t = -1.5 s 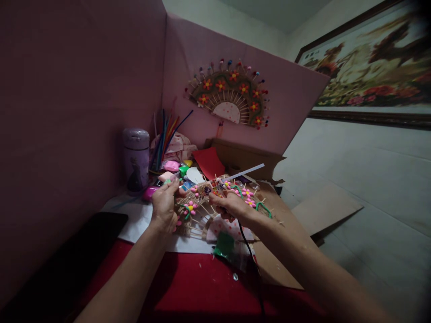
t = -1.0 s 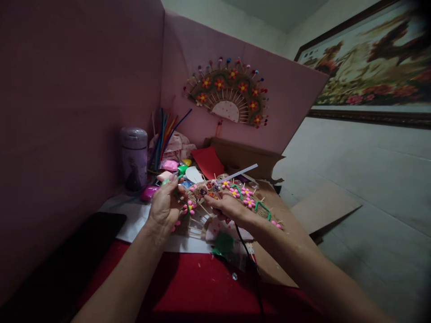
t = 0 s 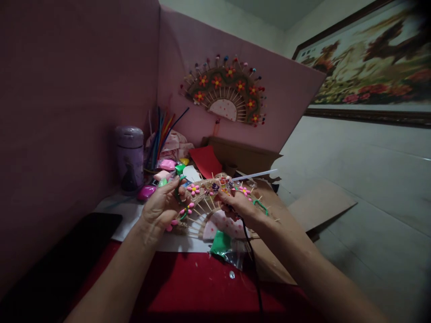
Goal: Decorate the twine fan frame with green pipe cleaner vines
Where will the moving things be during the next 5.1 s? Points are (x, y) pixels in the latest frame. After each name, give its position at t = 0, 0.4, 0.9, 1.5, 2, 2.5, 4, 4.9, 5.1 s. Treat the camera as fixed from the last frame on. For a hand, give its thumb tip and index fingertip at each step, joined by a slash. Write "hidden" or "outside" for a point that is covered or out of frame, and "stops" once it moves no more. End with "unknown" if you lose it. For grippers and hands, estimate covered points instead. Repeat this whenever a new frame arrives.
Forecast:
patterned hot glue gun: (222, 187) (292, 196) (291, 222) (287, 222) stops
green pipe cleaner: (177, 190) (180, 192) (184, 192) (185, 193) (189, 195) (198, 202) (212, 188) (214, 177) (214, 178)
left hand: (180, 180)/(184, 181) (183, 181)/(187, 182) (187, 183)/(190, 183) (187, 181)/(192, 183) (191, 183)/(200, 185) (207, 192)/(208, 197) (215, 191)/(213, 198) (213, 174)/(211, 175) (214, 174)/(211, 175)
right hand: (217, 188)/(218, 201) (284, 203)/(284, 211) (299, 229)/(289, 216) (294, 212)/(284, 202) (219, 198)/(214, 195) (203, 193)/(204, 190) (230, 184)/(231, 180) (224, 185)/(224, 186) (224, 185)/(224, 187)

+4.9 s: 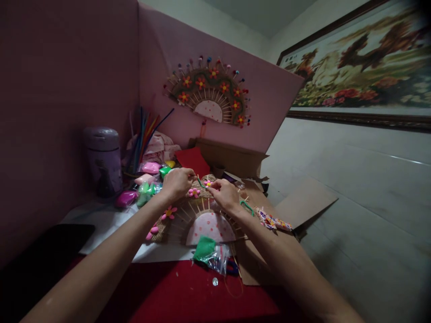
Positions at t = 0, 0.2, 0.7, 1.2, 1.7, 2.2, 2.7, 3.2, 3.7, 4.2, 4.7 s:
right hand: (209, 187)/(209, 189) (209, 188)/(210, 190) (208, 188)/(208, 192) (210, 190)/(210, 191) (210, 193)/(211, 194) (213, 196)/(207, 195) (211, 195)/(205, 192) (210, 193)/(206, 193) (212, 194)/(207, 192) (208, 194)/(202, 189) (204, 191)/(198, 187)

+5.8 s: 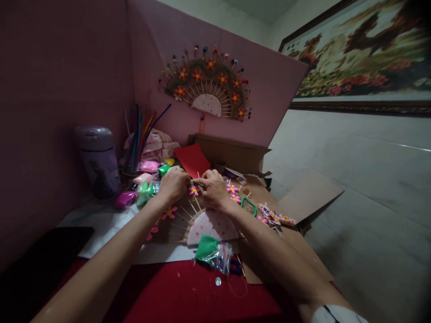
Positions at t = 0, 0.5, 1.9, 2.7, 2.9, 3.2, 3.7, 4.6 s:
green pipe cleaner: (192, 181) (190, 181) hidden (180, 184) (181, 185) (181, 186) (181, 188) (184, 189)
left hand: (188, 181)/(190, 184) (184, 184)/(192, 180) (184, 174)/(183, 173) (176, 185)/(182, 184) (178, 186)/(184, 185) (178, 187)/(184, 185) (181, 190)/(185, 190) (179, 190)/(183, 188)
right hand: (201, 186)/(192, 182) (196, 186)/(190, 182) (183, 177)/(183, 178) (194, 184)/(189, 181) (194, 184)/(188, 182) (194, 185)/(188, 183) (193, 186)/(188, 182) (191, 185)/(183, 184)

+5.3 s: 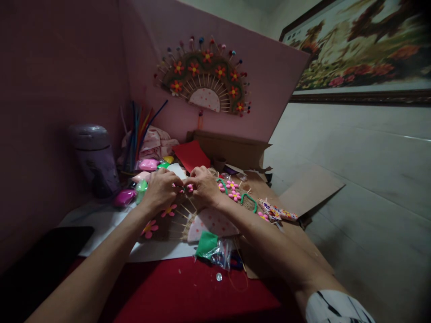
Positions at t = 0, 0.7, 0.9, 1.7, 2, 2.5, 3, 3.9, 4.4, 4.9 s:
left hand: (179, 187)/(183, 188) (179, 188)/(183, 189) (180, 187)/(184, 188) (185, 191)/(186, 188) (186, 194)/(187, 191) (180, 200)/(178, 198) (177, 197)/(180, 197) (175, 199)/(179, 201) (172, 198)/(177, 199) (172, 195)/(176, 197)
right hand: (189, 185)/(183, 185) (191, 183)/(185, 182) (193, 182)/(186, 182) (192, 190)/(187, 187) (193, 192)/(187, 189) (194, 197)/(188, 195) (193, 198)/(187, 197) (194, 192)/(186, 189) (189, 189)/(185, 184) (190, 187)/(183, 184)

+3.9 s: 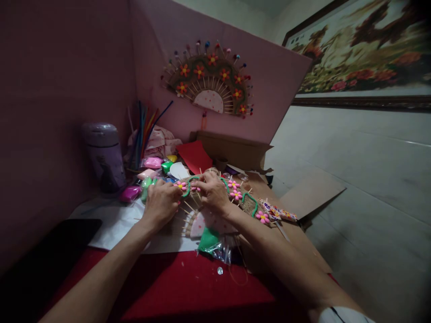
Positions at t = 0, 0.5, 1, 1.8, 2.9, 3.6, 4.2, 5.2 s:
left hand: (179, 196)/(182, 198) (176, 195)/(180, 196) (176, 192)/(180, 194) (175, 192)/(180, 193) (177, 190)/(180, 192) (175, 187)/(177, 188) (172, 183)/(173, 184) (173, 183)/(175, 185)
right hand: (197, 190)/(190, 186) (193, 187)/(188, 182) (193, 185)/(186, 182) (198, 182)/(192, 178) (211, 184)/(204, 181) (210, 189)/(208, 187) (200, 188)/(193, 183) (192, 192)/(185, 188)

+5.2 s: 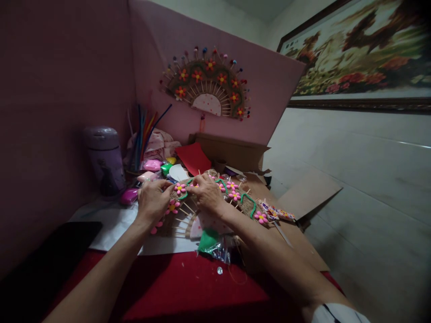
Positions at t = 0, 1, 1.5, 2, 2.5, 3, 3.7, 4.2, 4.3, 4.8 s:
green pipe cleaner: (185, 194) (186, 193) (187, 192) (184, 197) (185, 194) (183, 197) (186, 185) (186, 188) (186, 189) (185, 196)
right hand: (191, 193)/(185, 190) (243, 176)/(240, 182) (194, 204)/(191, 208) (189, 210)/(186, 211) (185, 214)/(181, 212) (189, 207)/(183, 208) (182, 198)/(181, 197) (183, 204)/(179, 202) (184, 206)/(179, 202) (197, 204)/(185, 198)

